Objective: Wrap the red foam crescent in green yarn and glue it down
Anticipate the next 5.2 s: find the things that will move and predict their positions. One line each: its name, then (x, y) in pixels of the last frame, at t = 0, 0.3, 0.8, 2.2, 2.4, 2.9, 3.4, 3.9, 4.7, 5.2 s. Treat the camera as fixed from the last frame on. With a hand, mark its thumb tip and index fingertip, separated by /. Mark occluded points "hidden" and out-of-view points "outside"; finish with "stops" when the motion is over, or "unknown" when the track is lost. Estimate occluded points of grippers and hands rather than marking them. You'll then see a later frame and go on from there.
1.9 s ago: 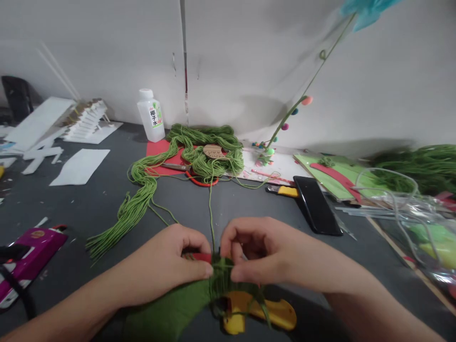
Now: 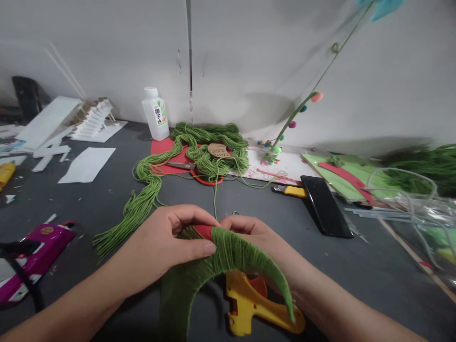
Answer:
yarn-wrapped red foam crescent: (203, 266) (194, 243) (197, 253) (198, 264) (199, 285) (205, 300) (208, 298) (210, 285) (195, 256) (187, 244)
green yarn strand: (215, 207) (215, 192) (214, 197) (214, 206) (215, 215) (216, 217) (216, 217) (215, 215) (213, 206) (213, 240)
left hand: (216, 245)/(217, 229) (206, 218)/(198, 211) (210, 218)/(204, 218) (209, 225)/(204, 239) (215, 245)/(208, 259) (224, 271)/(214, 275) (221, 270)/(211, 279) (221, 254)/(217, 242) (211, 228)/(204, 226) (199, 207)/(192, 204)
right hand: (217, 235)/(220, 243) (222, 238)/(215, 249) (217, 234)/(232, 254) (227, 246)/(227, 257) (224, 245)/(228, 254) (230, 253)/(226, 260) (218, 253)/(230, 257) (218, 234)/(227, 244) (219, 246)/(221, 259) (218, 230)/(209, 215)

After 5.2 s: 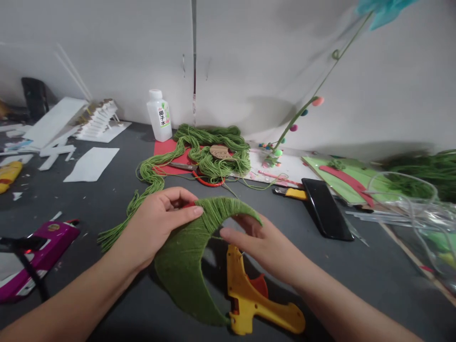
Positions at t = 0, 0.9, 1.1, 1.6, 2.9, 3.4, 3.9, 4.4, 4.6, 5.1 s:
yarn-wrapped red foam crescent: (191, 242) (195, 285) (199, 286) (207, 301) (226, 252) (203, 252) (188, 246) (201, 296) (201, 296) (196, 291)
green yarn strand: (216, 238) (229, 204) (225, 205) (230, 210) (228, 204) (226, 197) (220, 224) (237, 204) (238, 204) (244, 210)
left hand: (203, 206)/(196, 204) (215, 254)/(214, 255) (211, 264)/(219, 257) (216, 281)/(223, 240) (221, 246)/(217, 262) (217, 224)/(206, 218) (207, 217)/(198, 214) (219, 273)/(222, 266) (221, 276)/(219, 269) (219, 267)/(215, 262)
right hand: (221, 229)/(212, 214) (215, 251)/(220, 257) (220, 253)/(224, 256) (215, 258)/(225, 267) (224, 240)/(228, 243) (220, 247)/(221, 249) (225, 242)/(219, 248) (219, 251)/(218, 254) (230, 266)/(225, 264) (233, 274)/(229, 283)

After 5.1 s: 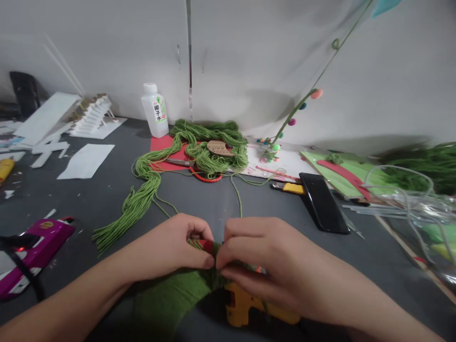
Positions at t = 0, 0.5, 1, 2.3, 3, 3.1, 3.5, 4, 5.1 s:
yarn-wrapped red foam crescent: (191, 285) (198, 285) (201, 285) (196, 241) (192, 263) (194, 275) (203, 303) (209, 303) (201, 277)
green yarn strand: (239, 203) (238, 198) (237, 196) (230, 184) (240, 202) (235, 198) (237, 201) (236, 196) (238, 197)
left hand: (214, 262)/(210, 257) (211, 262)/(216, 256) (219, 259)/(216, 257) (204, 197)/(201, 213) (211, 219)/(199, 239) (214, 232)/(202, 249) (223, 282)/(230, 270) (220, 281)/(219, 285) (224, 249)/(216, 258)
right hand: (228, 268)/(224, 277) (219, 241)/(220, 245) (216, 238)/(224, 243) (215, 221)/(230, 239) (217, 246)/(222, 256) (217, 246)/(222, 251) (219, 262)/(231, 259) (234, 258)/(231, 262) (229, 242)/(237, 254)

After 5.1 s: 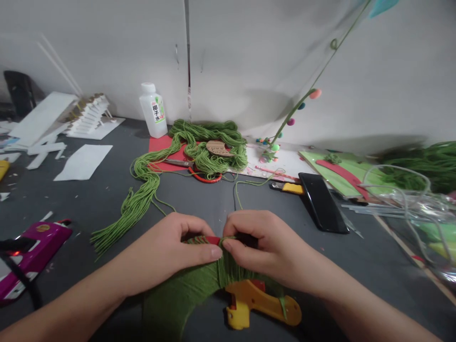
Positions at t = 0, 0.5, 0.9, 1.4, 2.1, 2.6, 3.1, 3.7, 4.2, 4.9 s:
yarn-wrapped red foam crescent: (201, 280) (212, 299) (207, 266) (191, 238) (190, 283) (202, 294) (188, 297) (162, 257) (171, 251) (185, 267)
green yarn strand: (238, 199) (240, 198) (238, 197) (247, 188) (270, 203) (265, 203) (231, 255) (246, 201) (269, 200) (255, 204)
left hand: (224, 252)/(216, 260) (219, 266)/(221, 279) (216, 235)/(211, 252) (198, 200)/(194, 195) (208, 244)/(204, 251) (211, 262)/(217, 265) (203, 274)/(202, 274) (182, 230)/(175, 232) (196, 225)/(187, 227) (207, 235)/(203, 242)
right hand: (229, 245)/(238, 256) (224, 251)/(233, 260) (221, 227)/(228, 239) (213, 236)/(215, 252) (217, 256)/(222, 266) (220, 259)/(226, 257) (240, 244)/(240, 242) (289, 159)/(295, 168) (217, 235)/(228, 255) (208, 245)/(219, 255)

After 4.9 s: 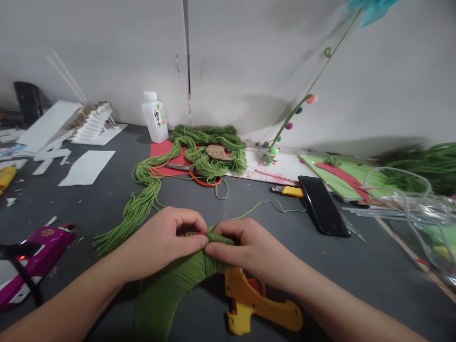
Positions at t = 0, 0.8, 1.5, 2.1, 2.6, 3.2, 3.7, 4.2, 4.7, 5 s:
yarn-wrapped red foam crescent: (185, 271) (194, 268) (192, 262) (191, 240) (180, 244) (191, 289) (196, 296) (219, 219) (210, 214) (212, 214)
green yarn strand: (253, 208) (250, 209) (250, 209) (265, 203) (263, 209) (268, 215) (263, 216) (246, 233) (230, 228) (232, 232)
left hand: (207, 238)/(203, 245) (203, 228)/(210, 235) (210, 230)/(203, 232) (199, 203)/(195, 206) (193, 202)/(186, 208) (206, 259)/(209, 259) (200, 274)/(215, 240) (215, 214)/(227, 213) (215, 220)/(218, 210) (216, 224)/(213, 226)
right hand: (208, 248)/(219, 258) (212, 242)/(224, 256) (229, 213)/(220, 214) (215, 233)/(214, 238) (213, 243)/(209, 249) (212, 260)/(214, 264) (210, 260)/(219, 273) (233, 202)/(238, 218) (236, 228)/(237, 237) (238, 228)/(236, 234)

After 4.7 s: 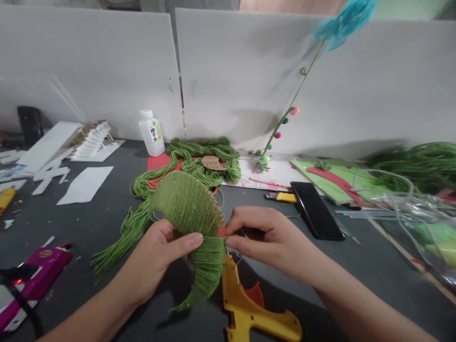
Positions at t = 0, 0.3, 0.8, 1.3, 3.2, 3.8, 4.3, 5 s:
yarn-wrapped red foam crescent: (201, 226) (203, 226) (202, 229) (205, 230) (213, 228) (211, 240) (199, 212) (205, 228)
green yarn strand: (221, 238) (223, 242) (282, 222) (280, 222) (170, 230) (201, 230) (201, 212) (209, 235)
left hand: (206, 232)/(210, 222) (207, 236)/(205, 238) (207, 242)/(213, 227) (209, 242)/(214, 224) (147, 244)/(145, 244) (208, 189)/(219, 187) (209, 224)/(203, 242) (216, 242)/(211, 257)
right hand: (225, 239)/(227, 247) (226, 239)/(225, 245) (216, 241)/(219, 253) (211, 246)/(217, 261) (224, 220)/(230, 225) (226, 238)/(231, 238) (215, 228)/(223, 235) (221, 228)/(222, 237)

